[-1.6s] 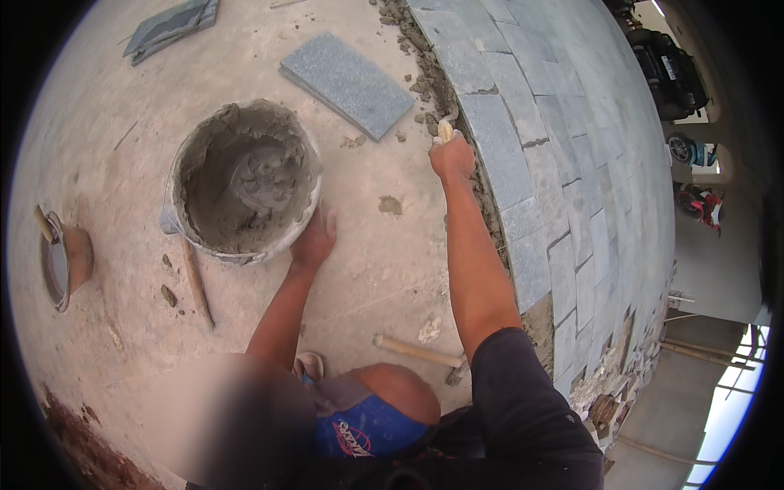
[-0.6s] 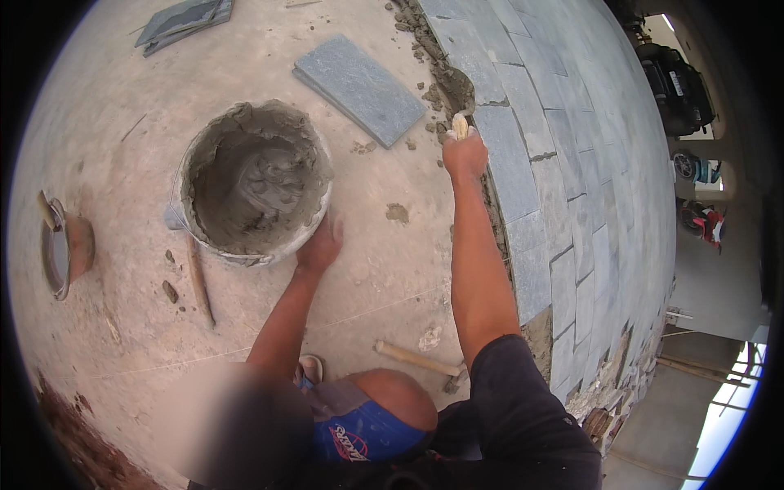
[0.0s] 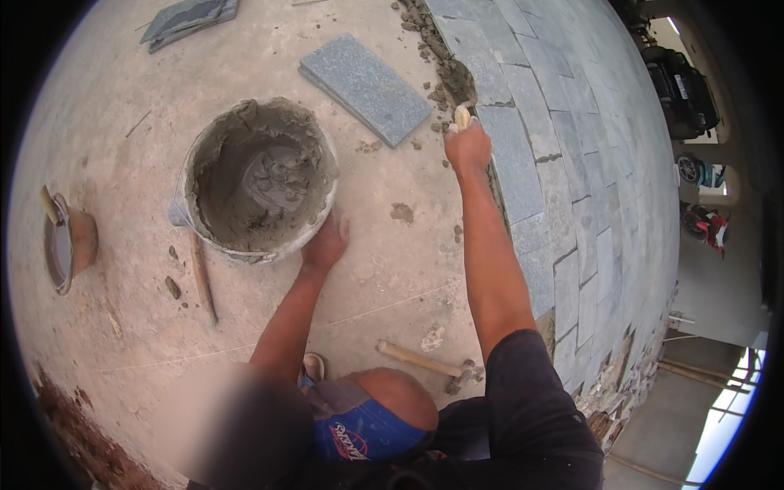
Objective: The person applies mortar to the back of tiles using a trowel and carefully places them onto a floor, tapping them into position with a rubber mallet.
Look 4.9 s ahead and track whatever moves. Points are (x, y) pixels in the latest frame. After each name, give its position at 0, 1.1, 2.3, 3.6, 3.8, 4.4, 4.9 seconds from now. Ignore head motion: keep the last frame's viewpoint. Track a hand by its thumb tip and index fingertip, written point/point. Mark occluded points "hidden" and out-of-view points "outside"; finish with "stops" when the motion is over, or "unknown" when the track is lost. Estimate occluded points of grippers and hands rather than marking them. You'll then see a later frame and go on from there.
wooden-handled steel trowel: (461, 98) (474, 141) (457, 25) (460, 48) (461, 57) (440, 19) (443, 25)
left hand: (345, 217)/(329, 196) (344, 215)/(328, 196) (351, 185)/(320, 155) unknown
right hand: (452, 129)/(468, 125) (472, 177)/(488, 168) (488, 51)/(489, 41) (492, 54)/(487, 52) (492, 66)/(489, 64) (476, 34)/(476, 31) (468, 36)/(472, 42)

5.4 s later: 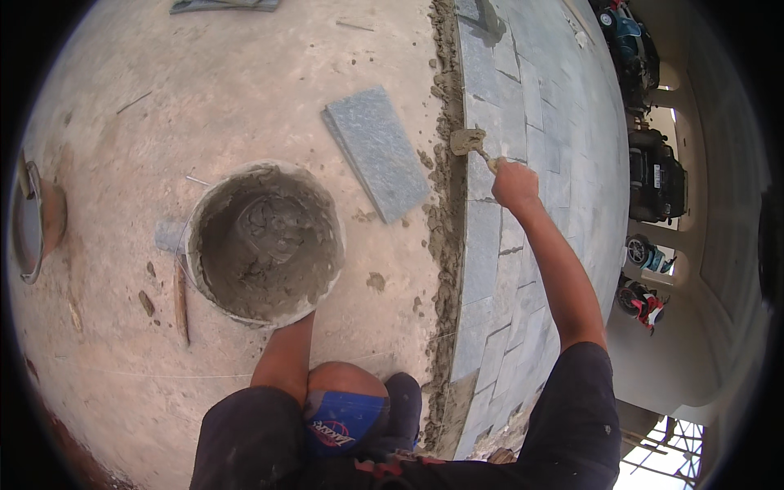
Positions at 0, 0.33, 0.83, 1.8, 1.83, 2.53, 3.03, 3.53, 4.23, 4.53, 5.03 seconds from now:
wooden-handled steel trowel: (478, 148) (476, 104) (458, 124) (411, 301) (411, 304) (444, 399) (415, 424) (455, 424) (452, 387) (454, 410) (458, 397)
right hand: (499, 173)/(504, 172) (472, 129)/(482, 135) (444, 140)/(451, 150) (400, 329)/(407, 320) (402, 333)/(409, 323) (435, 424)/(432, 416) (396, 446)/(393, 442) (439, 434)/(436, 428) (441, 392)/(430, 393) (446, 412)/(438, 411) (451, 405)/(442, 404)

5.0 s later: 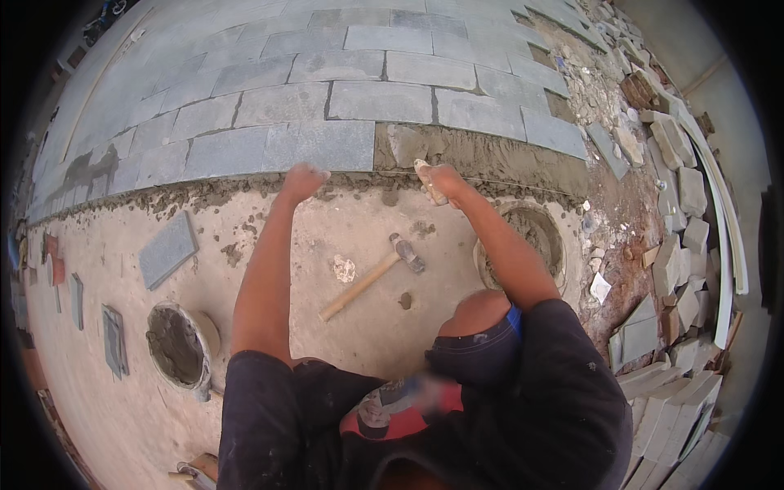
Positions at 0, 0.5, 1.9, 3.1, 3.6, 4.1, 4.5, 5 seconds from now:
wooden-handled steel trowel: (414, 157) (472, 172) (538, 289) (482, 176) (505, 169) (499, 167) (514, 183) (564, 274)
left hand: (329, 174)/(318, 181) (351, 176)/(341, 177) (471, 242)/(471, 245) (427, 236)/(424, 238) (422, 231)/(423, 232) (442, 235)/(435, 239) (457, 242)/(453, 245) (480, 248)/(475, 253)
right hand: (422, 170)/(423, 180) (483, 182)/(478, 189) (555, 307)/(550, 316) (506, 196)/(514, 180) (520, 187)/(526, 184) (516, 185)/(525, 179) (533, 198)/(538, 208) (570, 290)/(579, 287)

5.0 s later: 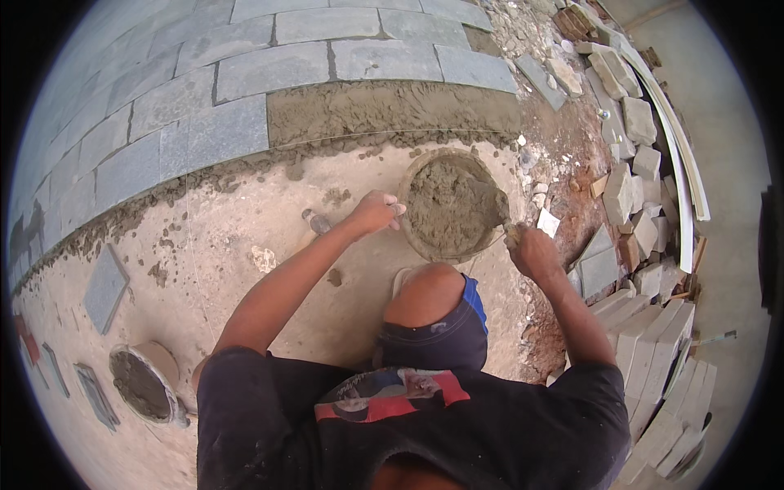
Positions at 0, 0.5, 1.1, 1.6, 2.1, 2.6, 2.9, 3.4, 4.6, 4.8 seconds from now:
wooden-handled steel trowel: (502, 220) (489, 220) (403, 119) (396, 123) (412, 123) (421, 123) (358, 127) (341, 137) (416, 117) (424, 115)
left hand: (401, 208)/(397, 213) (383, 204)/(380, 203) (321, 212)/(317, 207) (316, 225)/(312, 215) (314, 224)/(312, 217) (325, 223)/(325, 216) (315, 224)/(317, 217) stops
right hand: (512, 238)/(521, 233) (515, 237)/(512, 246) (433, 137)/(439, 113) (419, 147)/(429, 127) (411, 128)/(411, 142) (414, 131)/(417, 142) (354, 134)/(354, 146) (360, 161)/(374, 142) (417, 136)/(427, 138) (419, 135)/(428, 135)

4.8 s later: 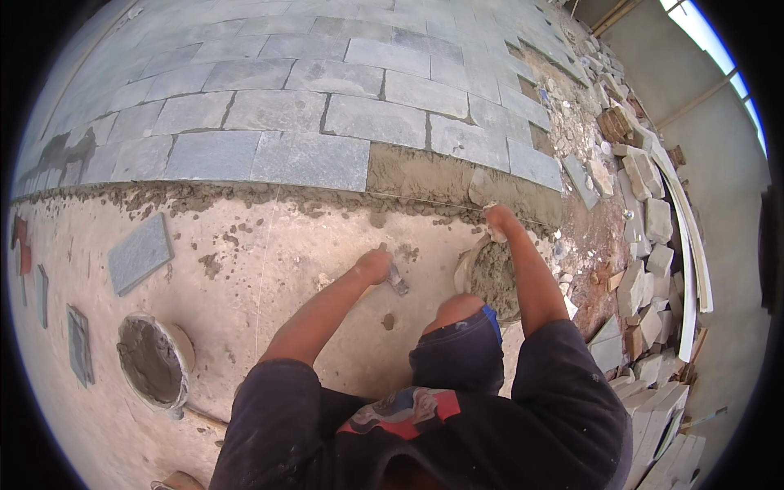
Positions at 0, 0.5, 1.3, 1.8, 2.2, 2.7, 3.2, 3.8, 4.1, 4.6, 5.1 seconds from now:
wooden-handled steel trowel: (485, 197) (409, 182) (397, 183) (398, 178) (412, 208) (545, 232) (560, 261) (541, 232) (499, 187) (157, 234) (114, 329)
rectangular grey stone tile: (138, 252) (138, 252) (138, 252) (138, 252) (138, 252) (138, 252) (147, 240) (123, 253) (122, 261) (147, 333) (159, 382)
left hand: (378, 269)/(380, 265) (378, 269)/(381, 263) (379, 269)/(382, 262) (378, 270)/(379, 263) (376, 269)/(377, 262) (171, 246)/(172, 252) (166, 239)/(170, 251) (136, 242)/(138, 244) (136, 278)/(133, 270) (200, 381)/(183, 349) (147, 379)/(151, 364)
right hand: (478, 214)/(484, 215) (409, 188)/(408, 197) (398, 196)/(411, 196) (407, 191)/(418, 198) (433, 229)/(441, 218) (525, 276)/(541, 262) (533, 286)/(549, 276) (529, 273)/(544, 262) (497, 235)/(508, 222) (185, 292)/(184, 266) (173, 386)/(163, 366)

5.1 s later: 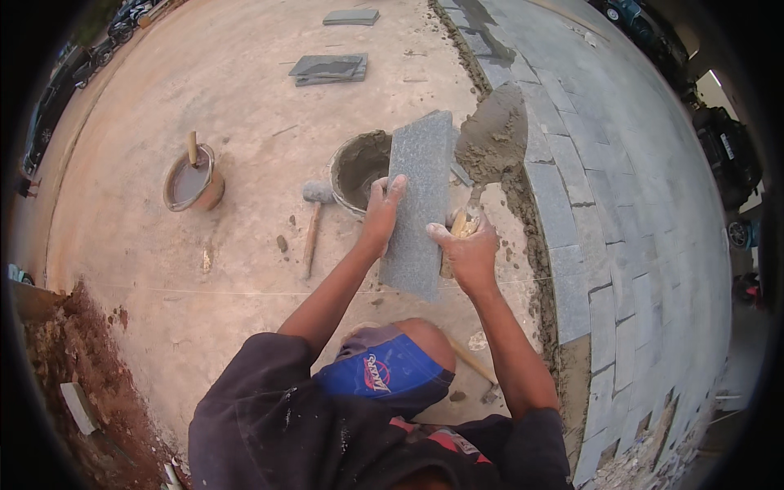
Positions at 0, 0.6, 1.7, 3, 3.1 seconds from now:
wooden-handled steel trowel: (483, 168) (417, 177) (393, 202) (399, 184) (402, 183)
rectangular grey stone tile: (416, 206) (324, 212) (325, 214) (334, 220) (335, 219)
left hand: (400, 184)/(400, 183) (318, 207)/(336, 202) (319, 209)/(336, 200) (333, 210)/(341, 180) (333, 211)/(341, 181)
right hand: (432, 229)/(448, 218) (431, 178)/(434, 176) (399, 209)/(407, 209) (432, 238)/(432, 205) (436, 236)/(435, 206)

